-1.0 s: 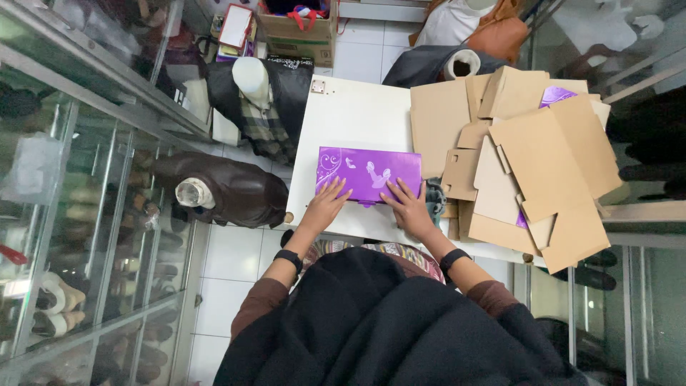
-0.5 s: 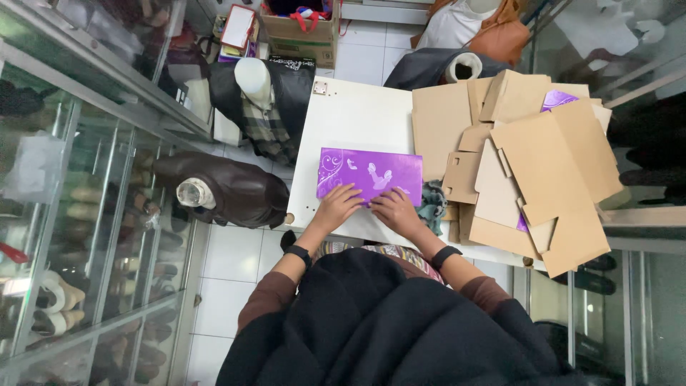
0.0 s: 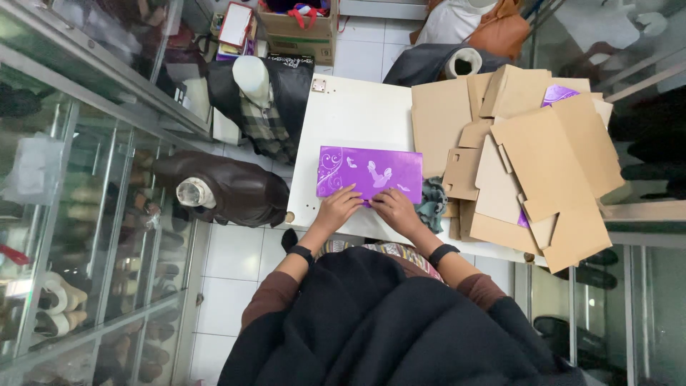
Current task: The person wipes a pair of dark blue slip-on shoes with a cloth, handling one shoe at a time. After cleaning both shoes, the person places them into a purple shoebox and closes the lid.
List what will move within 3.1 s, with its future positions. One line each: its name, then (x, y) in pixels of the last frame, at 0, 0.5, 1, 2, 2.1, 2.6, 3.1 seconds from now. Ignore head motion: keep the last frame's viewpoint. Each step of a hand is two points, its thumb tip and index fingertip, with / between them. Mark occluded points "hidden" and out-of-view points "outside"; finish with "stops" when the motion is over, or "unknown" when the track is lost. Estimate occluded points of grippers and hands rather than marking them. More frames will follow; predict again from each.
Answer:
left hand: (359, 207)/(360, 201) (358, 206)/(361, 200) (360, 205)/(364, 197) (362, 203)/(361, 197) (362, 203)/(361, 197) (328, 177)/(314, 164) (328, 180)/(324, 178)
right hand: (376, 210)/(370, 201) (377, 209)/(372, 201) (376, 209)/(372, 201) (375, 204)/(375, 199) (375, 205)/(376, 201) (410, 183)/(422, 171) (412, 179)/(414, 172)

